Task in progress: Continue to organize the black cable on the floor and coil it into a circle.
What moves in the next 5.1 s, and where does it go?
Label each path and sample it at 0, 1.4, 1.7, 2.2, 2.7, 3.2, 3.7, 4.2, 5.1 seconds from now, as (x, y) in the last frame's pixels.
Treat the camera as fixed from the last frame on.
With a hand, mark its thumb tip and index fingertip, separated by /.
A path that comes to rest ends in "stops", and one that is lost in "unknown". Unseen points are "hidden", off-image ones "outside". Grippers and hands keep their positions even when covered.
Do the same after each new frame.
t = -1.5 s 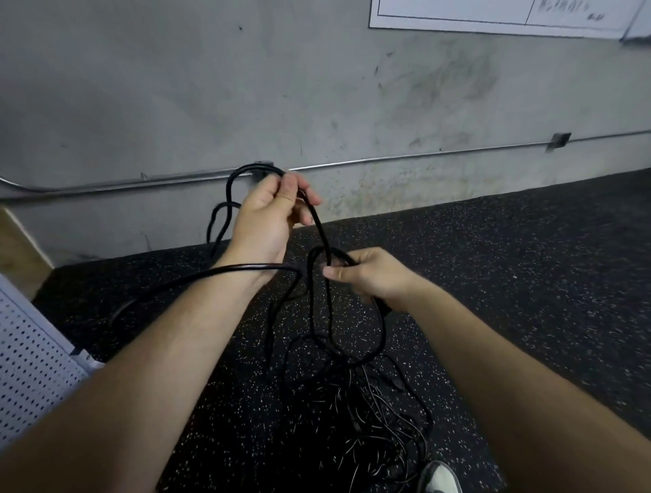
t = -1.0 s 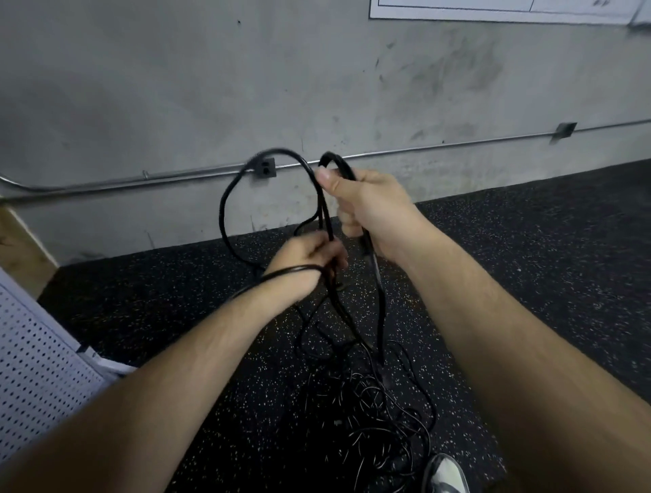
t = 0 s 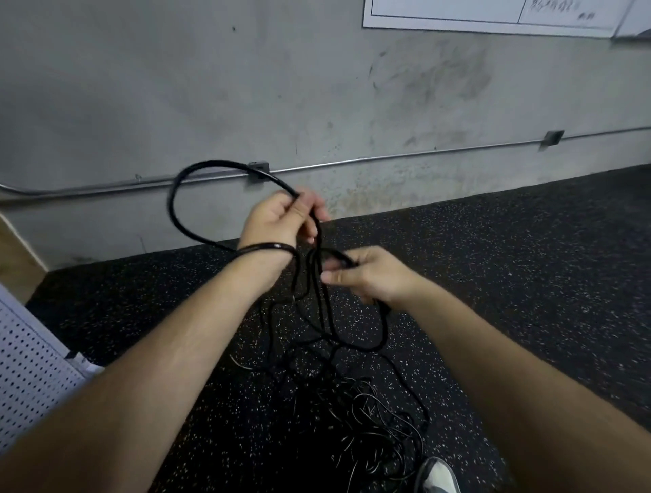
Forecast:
long black power cable: (317, 262) (350, 285) (360, 254) (339, 281) (347, 282) (320, 275) (308, 213) (272, 252) (235, 276)
left hand: (306, 195)/(318, 206) (318, 249)/(322, 251) (293, 368)/(278, 378) (325, 244)/(338, 255) (289, 218)/(303, 214) (304, 226)/(311, 243) (252, 204)/(270, 225) (276, 210)/(282, 225) (247, 206)/(243, 219)
right hand: (323, 277)/(324, 279) (338, 237)/(344, 247) (358, 202)/(368, 216) (339, 219)/(330, 235) (395, 222)/(395, 237) (315, 233)/(308, 221) (329, 224)/(315, 227) (267, 278)/(275, 276) (258, 365)/(252, 370)

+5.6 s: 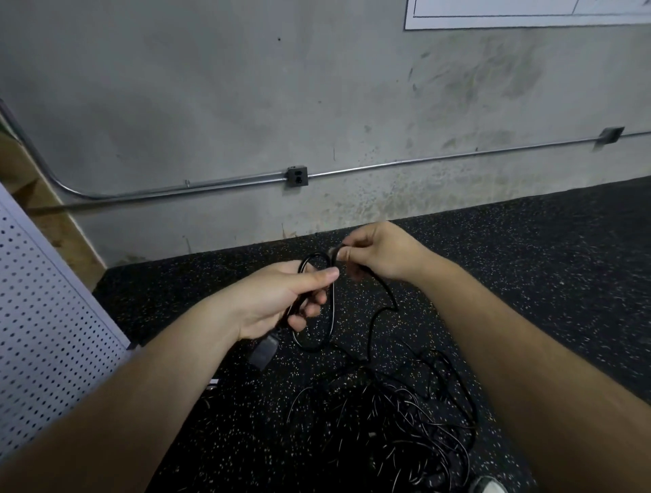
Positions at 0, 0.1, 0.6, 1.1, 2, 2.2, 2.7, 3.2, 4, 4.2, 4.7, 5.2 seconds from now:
long black power cable: (325, 297) (330, 297) (325, 275) (305, 263) (308, 265) (310, 271) (301, 246) (268, 257) (312, 273) (324, 284) (350, 270) (337, 285)
left hand: (341, 275)/(325, 283) (344, 276)/(328, 283) (353, 284)/(330, 269) (318, 239)/(303, 238) (299, 237)/(306, 235) (302, 244)/(312, 224) (278, 201)/(301, 191) (274, 208)/(292, 197) (337, 254)/(319, 301) (338, 240)/(331, 300) (353, 267)/(325, 295) (340, 228)/(346, 271)
right hand: (335, 255)/(339, 261) (338, 253)/(335, 258) (338, 234)/(321, 228) (339, 275)/(328, 283) (342, 279)/(350, 293) (331, 283)/(342, 300) (320, 299)/(320, 308) (353, 325)/(346, 333) (316, 298)/(329, 300) (337, 283)/(334, 238) (353, 236)/(354, 223) (341, 243)/(344, 234)

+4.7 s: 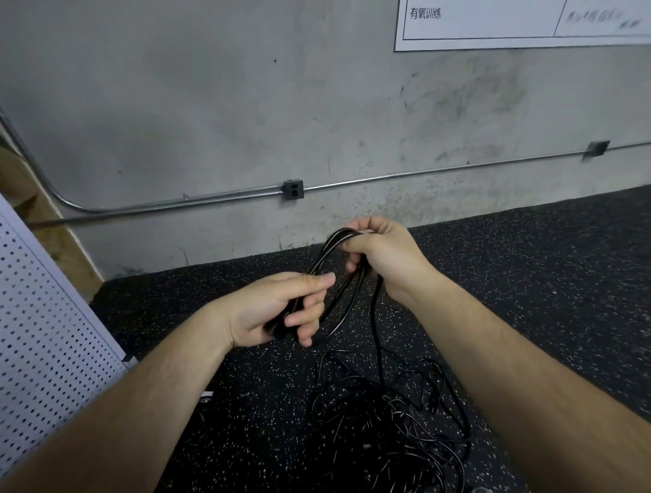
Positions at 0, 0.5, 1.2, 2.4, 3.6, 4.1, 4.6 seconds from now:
long black power cable: (336, 280) (324, 294) (275, 250) (263, 258) (300, 272) (291, 269) (265, 267)
left hand: (338, 277)/(312, 303) (325, 240)/(331, 280) (255, 211)/(267, 219) (242, 201)/(251, 220) (315, 247)/(316, 254) (293, 239)/(287, 240) (269, 244)/(266, 243)
right hand: (340, 247)/(340, 235) (328, 254)/(331, 246) (342, 323)/(342, 341) (319, 369)/(318, 375) (329, 271)/(335, 274) (324, 295)/(312, 301) (375, 264)/(369, 261)

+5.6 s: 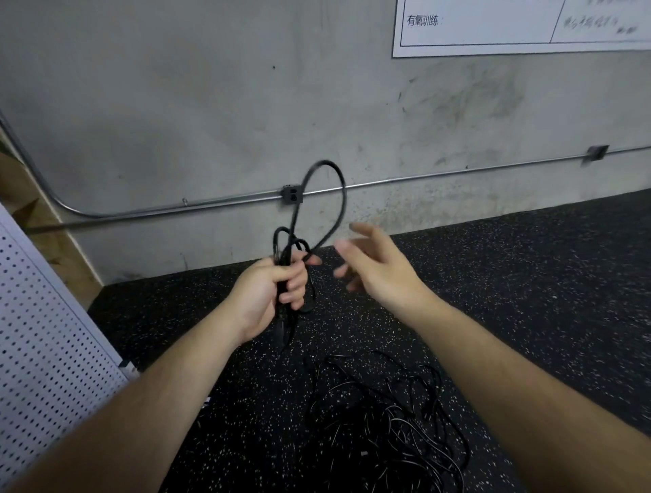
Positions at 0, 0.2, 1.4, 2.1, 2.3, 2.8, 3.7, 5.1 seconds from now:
long black power cable: (293, 254) (303, 261) (238, 247) (320, 298) (328, 303) (331, 310) (324, 297) (276, 266)
left hand: (308, 267)/(315, 265) (313, 273)/(327, 276) (256, 226)/(268, 218) (344, 282)/(322, 317) (340, 277)/(320, 306) (320, 251)/(311, 281) (302, 235)/(308, 267) (287, 259)/(267, 250)
right hand: (339, 244)/(346, 230) (356, 226)/(343, 235) (311, 402)/(289, 398) (344, 310)/(331, 257) (340, 310)/(327, 260) (326, 279)/(335, 277) (342, 243)/(331, 281) (359, 322)/(372, 333)

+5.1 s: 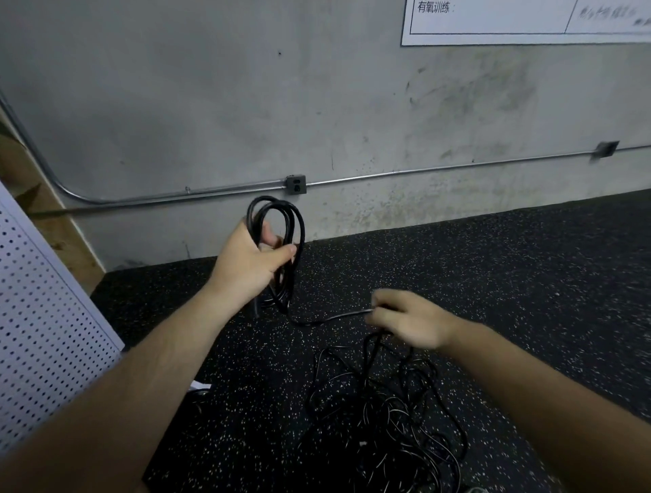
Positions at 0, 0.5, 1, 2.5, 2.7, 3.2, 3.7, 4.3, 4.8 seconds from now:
long black power cable: (280, 254) (326, 299) (336, 301) (316, 257) (279, 229) (268, 242) (331, 289) (269, 241) (314, 267)
left hand: (291, 248)/(271, 238) (334, 262)/(319, 280) (355, 280)/(343, 282) (303, 219)/(291, 252) (252, 190)/(247, 224) (252, 209)/(251, 232) (337, 243)/(335, 270) (266, 202)/(250, 227) (310, 234)/(312, 264)
right hand: (362, 312)/(375, 324) (332, 258)/(335, 256) (332, 257)/(348, 234) (348, 254)/(345, 256) (352, 316)/(363, 333) (326, 315)/(325, 323) (316, 277)/(355, 273) (382, 271)/(386, 293) (363, 230)/(350, 241)

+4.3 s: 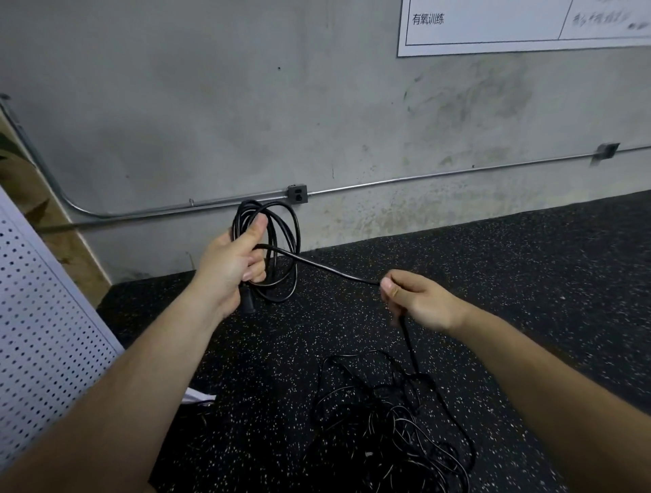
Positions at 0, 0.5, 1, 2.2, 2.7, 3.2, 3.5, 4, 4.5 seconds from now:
long black power cable: (270, 252) (313, 277) (319, 269) (335, 299) (314, 293) (262, 269) (251, 270) (295, 310) (327, 321)
left hand: (266, 215)/(250, 239) (309, 245)/(312, 274) (343, 278)/(332, 278) (332, 263)/(322, 278) (293, 218)/(284, 251) (226, 207)/(216, 236) (214, 211)/(209, 240) (303, 234)/(311, 285) (312, 233)/(302, 274)
right hand: (382, 279)/(386, 301) (361, 240)/(348, 250) (344, 253)/(338, 273) (343, 282)/(341, 274) (337, 299)/(328, 298) (352, 354)/(363, 364) (337, 350)/(337, 351) (307, 285)/(315, 286) (330, 288)/(322, 298)

